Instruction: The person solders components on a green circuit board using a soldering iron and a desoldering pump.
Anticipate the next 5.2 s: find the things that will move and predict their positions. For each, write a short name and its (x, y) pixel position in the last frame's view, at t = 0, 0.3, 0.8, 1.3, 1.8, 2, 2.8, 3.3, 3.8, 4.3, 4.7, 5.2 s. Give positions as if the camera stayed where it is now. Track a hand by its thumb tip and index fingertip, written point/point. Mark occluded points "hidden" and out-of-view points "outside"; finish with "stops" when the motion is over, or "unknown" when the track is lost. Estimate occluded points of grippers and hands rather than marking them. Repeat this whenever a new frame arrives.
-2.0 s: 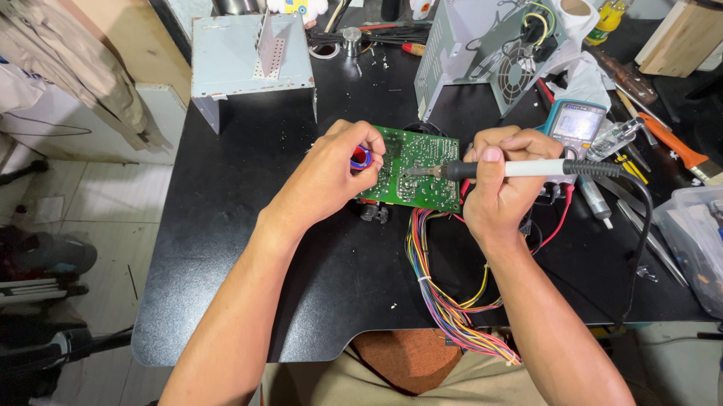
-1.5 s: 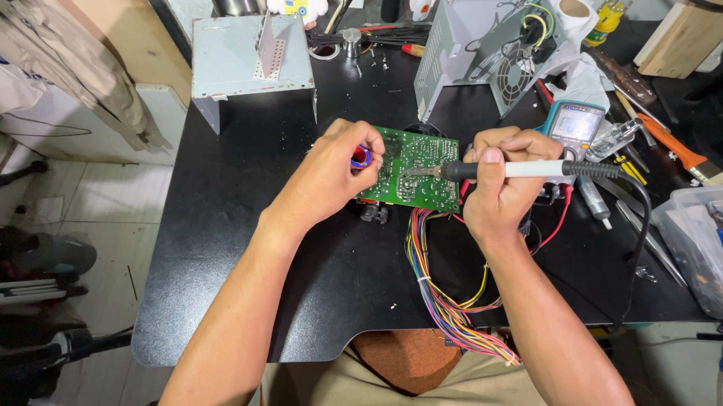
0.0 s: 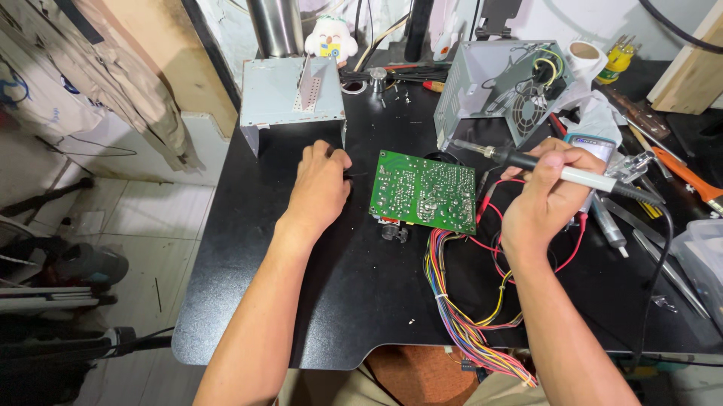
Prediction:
white and black soldering iron: (551, 169) (596, 169) (546, 165) (469, 175) (449, 184) (455, 184) (538, 151) (535, 172) (519, 174) stops
blue and silver desoldering pump: (602, 217) (602, 217) (602, 217) (479, 222) (406, 225) (384, 226) (346, 122) (375, 100) (372, 109) (371, 121) (368, 118) (370, 125)
left hand: (345, 184)/(347, 165) (373, 158)/(378, 150) (366, 188)/(369, 176) (398, 231)/(389, 227) (371, 240)/(358, 232) (360, 228)/(355, 225) (345, 130)/(367, 136) (353, 85)/(377, 87) (338, 86)/(367, 84) (325, 86)/(363, 107) (346, 97)/(365, 92) (351, 102)/(354, 86)
right hand: (550, 156)/(552, 161) (617, 156)/(615, 158) (566, 149)/(558, 150) (483, 168)/(475, 164) (459, 175)/(449, 171) (466, 173)/(460, 168) (534, 145)/(541, 140) (515, 160)/(537, 162) (498, 160)/(521, 164) (495, 162)/(521, 165) (493, 165)/(515, 172) (495, 165)/(517, 171)

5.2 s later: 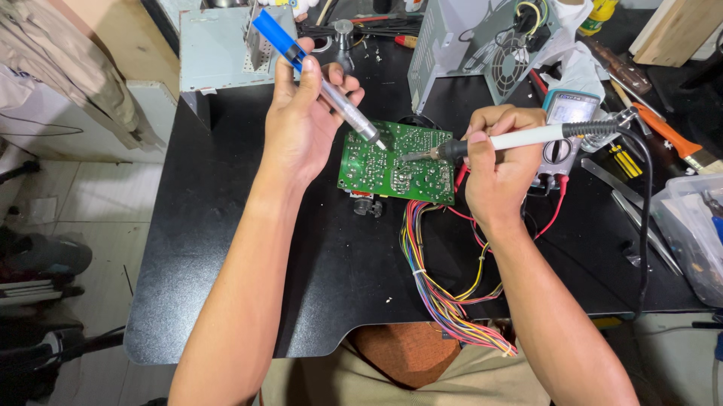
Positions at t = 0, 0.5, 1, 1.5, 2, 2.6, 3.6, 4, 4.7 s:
blue and silver desoldering pump: (322, 85) (322, 84) (329, 88) (333, 91) (318, 99) (321, 108) (325, 109) (329, 110) (285, 89)
left hand: (308, 61)/(311, 41) (312, 66)/(318, 54) (322, 69)/(326, 56) (329, 73)/(331, 59) (314, 86)/(308, 68) (316, 98)/(311, 85) (326, 102)/(317, 88) (331, 104)/(321, 88) (291, 81)/(280, 50)

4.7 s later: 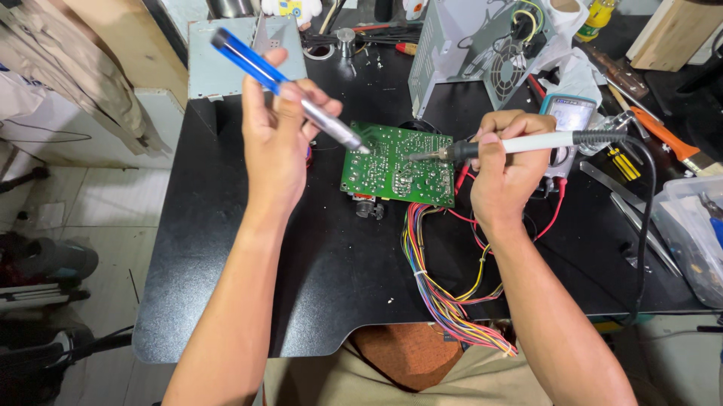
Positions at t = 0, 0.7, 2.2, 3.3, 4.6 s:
blue and silver desoldering pump: (291, 94) (268, 117) (312, 104) (329, 109) (277, 89)
left hand: (297, 86)/(287, 57) (212, 76)/(266, 112) (309, 96)/(317, 73) (332, 106)/(331, 88) (279, 84)/(281, 57)
right hand: (488, 129)/(511, 134) (484, 131)/(504, 139) (477, 137)/(496, 145) (475, 137)/(497, 146) (487, 137)/(507, 145)

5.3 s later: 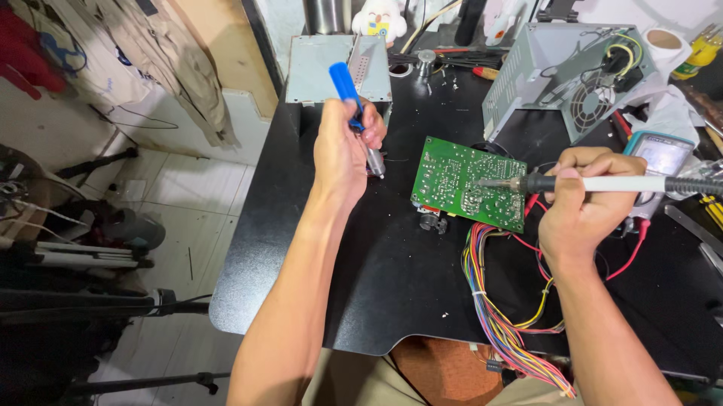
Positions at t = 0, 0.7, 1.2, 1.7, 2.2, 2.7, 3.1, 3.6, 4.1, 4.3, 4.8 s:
blue and silver desoldering pump: (358, 124) (391, 108) (410, 115) (416, 119) (415, 119) (417, 119) (419, 120) (412, 118) (415, 120) (416, 121) (430, 125)
left hand: (343, 94)/(358, 116) (386, 101)/(389, 88) (413, 108)/(414, 95) (418, 115)/(419, 101) (418, 114)/(420, 102) (419, 115)/(420, 103) (422, 116)/(424, 103) (415, 112)/(416, 102) (417, 113)/(418, 103) (419, 115)/(420, 105) (432, 120)/(434, 109)
right hand: (573, 167)/(593, 173) (568, 165)/(588, 179) (557, 167)/(578, 179) (549, 168)/(569, 182) (550, 168)/(572, 182) (553, 173)/(574, 181) stops

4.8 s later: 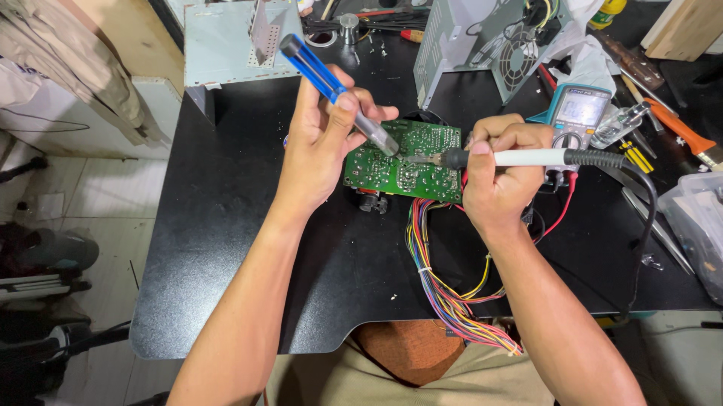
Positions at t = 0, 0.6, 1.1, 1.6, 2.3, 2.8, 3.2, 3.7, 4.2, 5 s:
white and black soldering iron: (500, 158) (508, 154) (507, 156) (507, 155) (500, 160) (502, 160) (501, 159) (502, 160) (511, 156) (515, 155)
blue and silver desoldering pump: (345, 101) (264, 87) (258, 101) (257, 87) (316, 91) (325, 95) (332, 98) (339, 100) (296, 84) (255, 103)
left hand: (344, 95)/(348, 83) (192, 58)/(263, 65) (222, 71)/(254, 96) (233, 69)/(260, 76) (314, 82)/(323, 75) (324, 87)/(331, 82) (333, 91)/(340, 87) (344, 94)/(351, 89) (290, 70)/(308, 62) (231, 79)/(256, 100)
right hand: (477, 140)/(499, 145) (485, 134)/(506, 147) (488, 133)/(510, 147) (486, 136)/(508, 146) (478, 145)/(501, 146) (477, 146)/(502, 146) (477, 142)/(500, 146) (477, 143)/(501, 147) (488, 136)/(512, 142) (500, 135)/(520, 144)

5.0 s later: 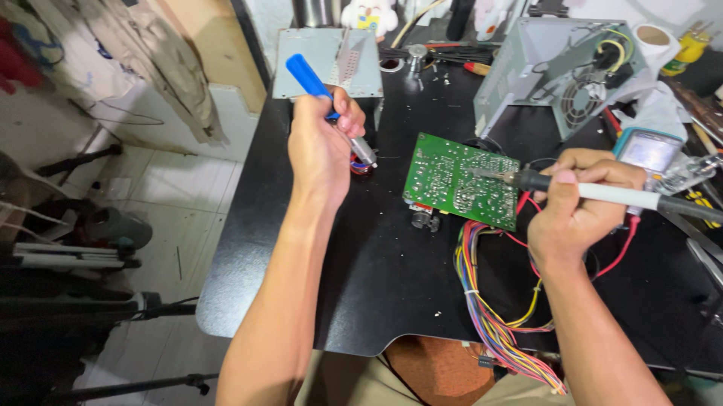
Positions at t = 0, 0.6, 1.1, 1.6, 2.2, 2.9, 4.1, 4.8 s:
white and black soldering iron: (582, 189) (570, 184) (566, 183) stops
blue and silver desoldering pump: (336, 115) (339, 111) (372, 104) (386, 111) (397, 113) (407, 120) (343, 120) (349, 119)
left hand: (319, 92)/(337, 112) (315, 89)/(341, 106) (364, 94)/(375, 87) (385, 104)/(392, 95) (400, 110)/(405, 102) (414, 116)/(416, 113) (295, 82)/(339, 109) (329, 97)/(348, 117)
right hand: (568, 168)/(588, 179) (555, 161)/(577, 173) (546, 165)/(564, 177) (547, 161)/(557, 178) (547, 161)/(562, 172) stops

